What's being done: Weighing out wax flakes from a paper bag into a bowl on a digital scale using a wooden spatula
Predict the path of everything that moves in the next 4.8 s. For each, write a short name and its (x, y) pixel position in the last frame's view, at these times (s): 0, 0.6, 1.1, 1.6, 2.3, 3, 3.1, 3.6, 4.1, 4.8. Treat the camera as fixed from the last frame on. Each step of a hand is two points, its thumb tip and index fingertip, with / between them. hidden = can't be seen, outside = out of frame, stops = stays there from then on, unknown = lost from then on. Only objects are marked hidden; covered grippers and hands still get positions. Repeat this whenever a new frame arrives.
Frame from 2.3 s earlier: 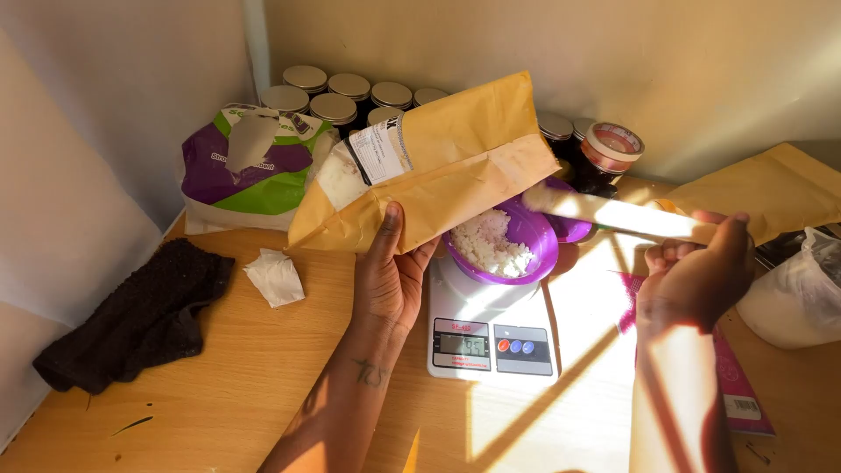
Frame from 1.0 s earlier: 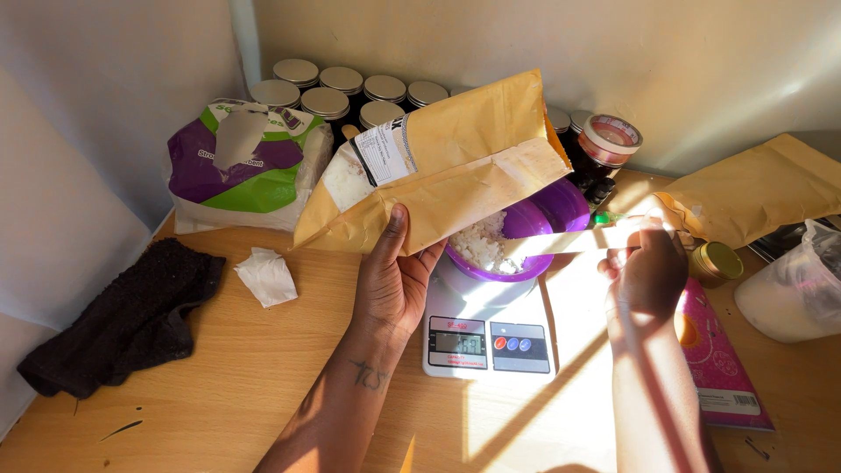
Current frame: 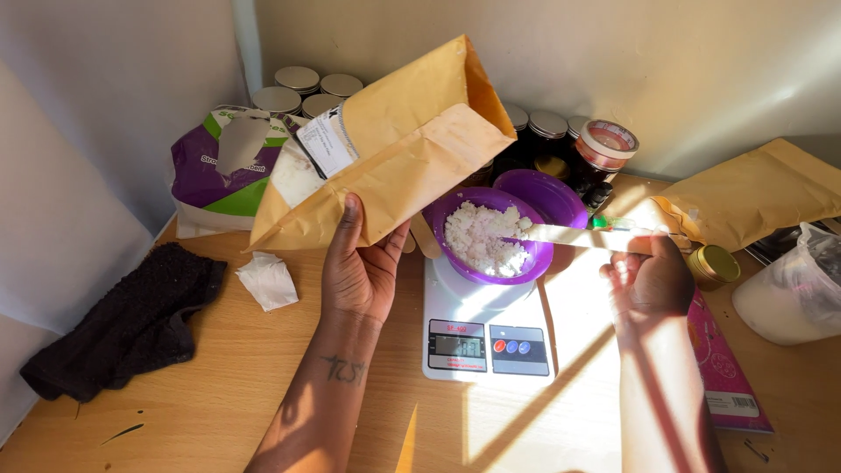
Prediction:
brown paper bag with white label: (388, 151) (387, 151) (389, 155) (385, 171) (401, 167) (410, 159) (415, 160) (411, 161) (405, 160) (435, 170)
wooden spatula: (594, 239) (598, 239) (599, 242) (625, 202) (631, 165) (603, 232) (603, 233) (603, 233) (603, 234) (575, 243)
left hand: (347, 192)/(350, 183) (350, 198)/(350, 181) (355, 199)/(348, 180) (365, 202)/(319, 189) (367, 205)/(364, 192) (375, 209)/(365, 185) (383, 211)/(359, 181) (380, 208)/(353, 183) (374, 206)/(346, 179) (399, 204)/(386, 187)
right hand: (647, 237)/(640, 251) (658, 236)/(648, 249) (649, 241)/(646, 249) (704, 195)/(695, 198) (760, 156)/(707, 171) (684, 214)/(659, 250) (684, 213)/(657, 252) (684, 219)/(660, 256) (679, 226)/(662, 254) (631, 239)/(629, 252)

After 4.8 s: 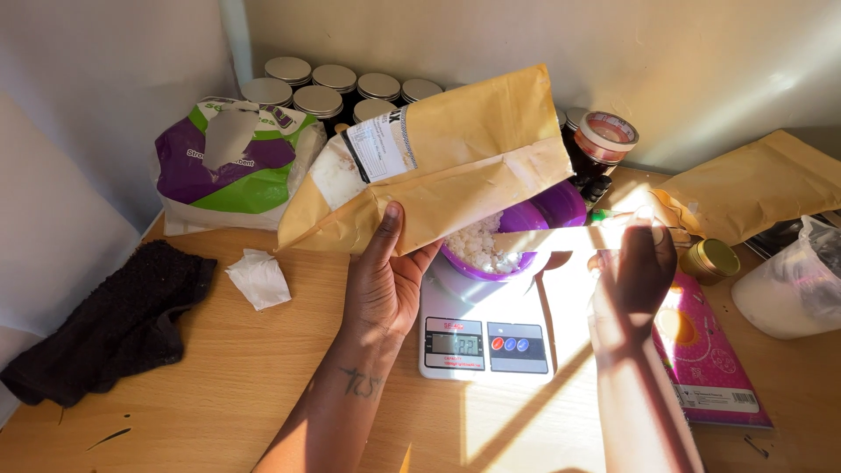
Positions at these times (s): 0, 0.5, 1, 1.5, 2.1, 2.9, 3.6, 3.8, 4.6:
brown paper bag with white label: (431, 163) (438, 167) (391, 154) (389, 162) (419, 173) (399, 164) stops
wooden spatula: (576, 238) (553, 245) (573, 238) (605, 220) (633, 157) (636, 196) (552, 227) (568, 234) (617, 230)
left hand: (393, 198)/(380, 181) (399, 195)/(383, 177) (359, 188)/(344, 175) (364, 198)/(332, 177) (389, 208)/(360, 178) (370, 201)/(348, 178) (361, 193)/(349, 184) (368, 193)/(353, 181) (365, 202)/(356, 180)
right hand: (632, 234)/(631, 246) (611, 226)/(599, 234) (640, 227)/(620, 233) (683, 214)/(667, 236) (731, 109)/(682, 141) (723, 237)/(707, 228) (632, 215)/(620, 223) (649, 223)/(630, 243) (717, 224)/(660, 239)

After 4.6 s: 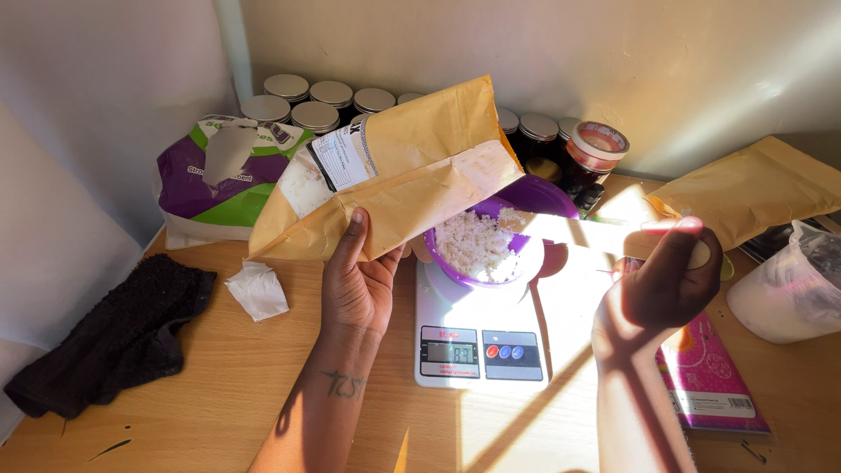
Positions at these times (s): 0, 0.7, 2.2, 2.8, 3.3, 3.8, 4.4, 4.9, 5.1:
brown paper bag with white label: (392, 171) (386, 170) (403, 169) (408, 171) (384, 168) (388, 179) (387, 176) (366, 169) (365, 170)
wooden spatula: (605, 236) (596, 239) (574, 241) (539, 253) (572, 242) (634, 184) (598, 205) (564, 235) (566, 240)
left hand: (359, 213)/(351, 192) (355, 211)/(343, 191) (367, 208)/(368, 197) (369, 208)/(367, 195) (350, 202)/(340, 191) (365, 212)/(333, 189) (359, 211)/(337, 185) (338, 199)/(317, 189) (338, 200)/(319, 190)
right hand: (699, 230)/(646, 245) (691, 231)/(642, 251) (633, 233)/(633, 246) (608, 231)/(588, 236) (640, 238)/(622, 247) (740, 176)/(715, 187) (685, 215)/(669, 250) (640, 243)/(634, 249) (635, 246)/(631, 257)

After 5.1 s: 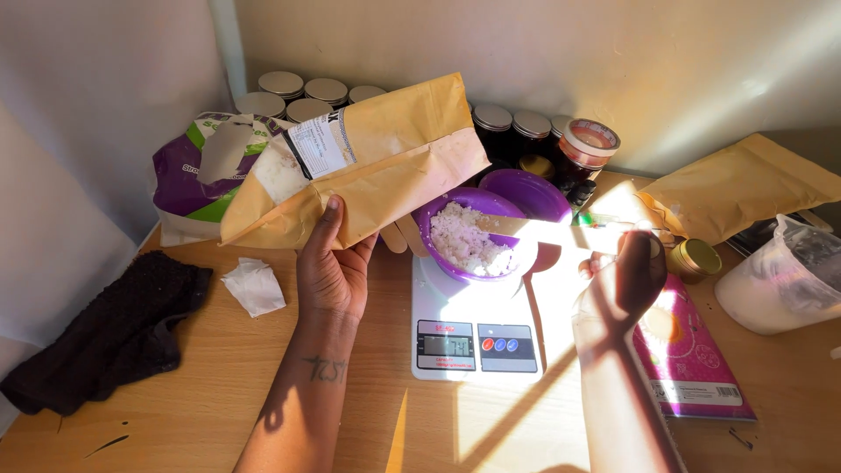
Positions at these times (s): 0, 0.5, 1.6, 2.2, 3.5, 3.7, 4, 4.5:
brown paper bag with white label: (361, 164) (366, 158) (417, 175) (409, 171) (407, 182) (364, 173) (368, 175) (385, 175)
wooden spatula: (559, 233) (535, 230) (536, 247) (550, 243) (569, 239) (586, 223) (609, 168) (594, 197)
left hand: (335, 194)/(316, 185) (332, 191)/(329, 181) (380, 202)/(370, 185) (366, 201)/(366, 185) (379, 206)/(348, 180) (343, 204)/(295, 179) (345, 204)/(303, 179) (357, 207)/(321, 179)
right hand: (626, 239)/(622, 249) (596, 221)/(580, 229) (575, 225)/(563, 244) (605, 230)/(581, 236) (643, 231)/(626, 236) (670, 224)/(632, 238) (710, 157)/(671, 168) (673, 201)/(652, 199)

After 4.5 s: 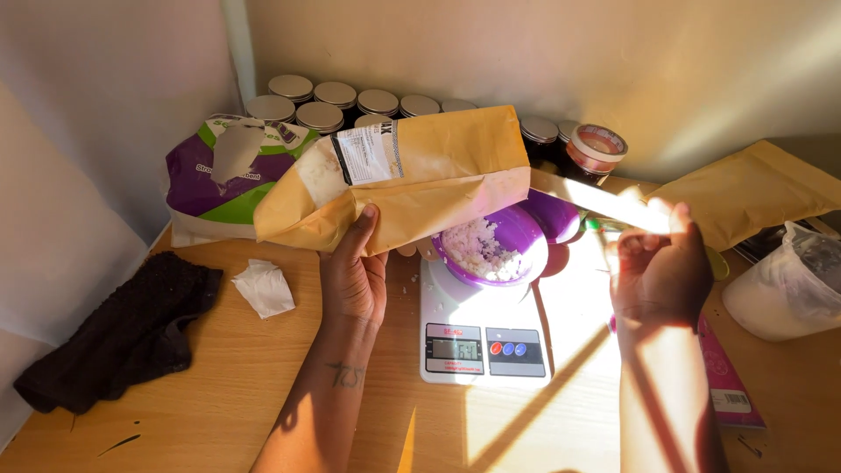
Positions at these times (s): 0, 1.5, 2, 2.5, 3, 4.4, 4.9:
brown paper bag with white label: (398, 179) (375, 167) (378, 168) (379, 167) (403, 171) (424, 180) (418, 181)
wooden spatula: (605, 202) (519, 236) (538, 230) (544, 235) (573, 243) stops
left hand: (371, 210)/(334, 182) (346, 200)/(326, 186) (350, 200)/(330, 186) (351, 200)/(332, 186) (369, 200)/(359, 187) (384, 205)/(379, 196) (381, 204)/(376, 194)
right hand: (684, 207)/(662, 206) (590, 229)/(579, 241) (589, 242)/(593, 239) (657, 234)/(634, 246) (658, 231)/(633, 255) (632, 228)/(616, 249) (636, 226)/(617, 247)

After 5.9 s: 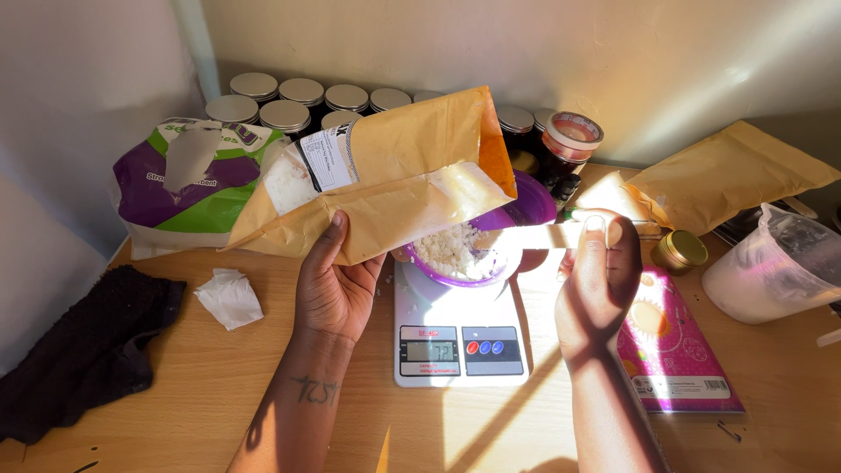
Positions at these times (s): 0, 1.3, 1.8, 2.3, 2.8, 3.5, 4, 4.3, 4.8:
brown paper bag with white label: (378, 177) (385, 168) (377, 162) (352, 161) (348, 165) (346, 175) (365, 181) (358, 180) (348, 169)
wooden spatula: (545, 236) (522, 245) (518, 246) (542, 229) (544, 228) (603, 171) (594, 168) (596, 188) (523, 218)
left hand: (336, 205)/(333, 196) (336, 208)/(346, 201) (327, 206)/(340, 202) (308, 203)/(314, 190) (309, 200)/(309, 189) (318, 210)/(305, 188) (333, 215)/(321, 193) (329, 215)/(314, 193) (312, 204)/(316, 194)
right hand: (603, 220)/(584, 245) (581, 228)/(569, 233) (575, 231)/(554, 237) (614, 228)/(603, 233) (618, 232)/(605, 231) (686, 192)/(674, 176) (694, 167)/(654, 161) (692, 216)/(669, 202) (578, 211)/(561, 231)

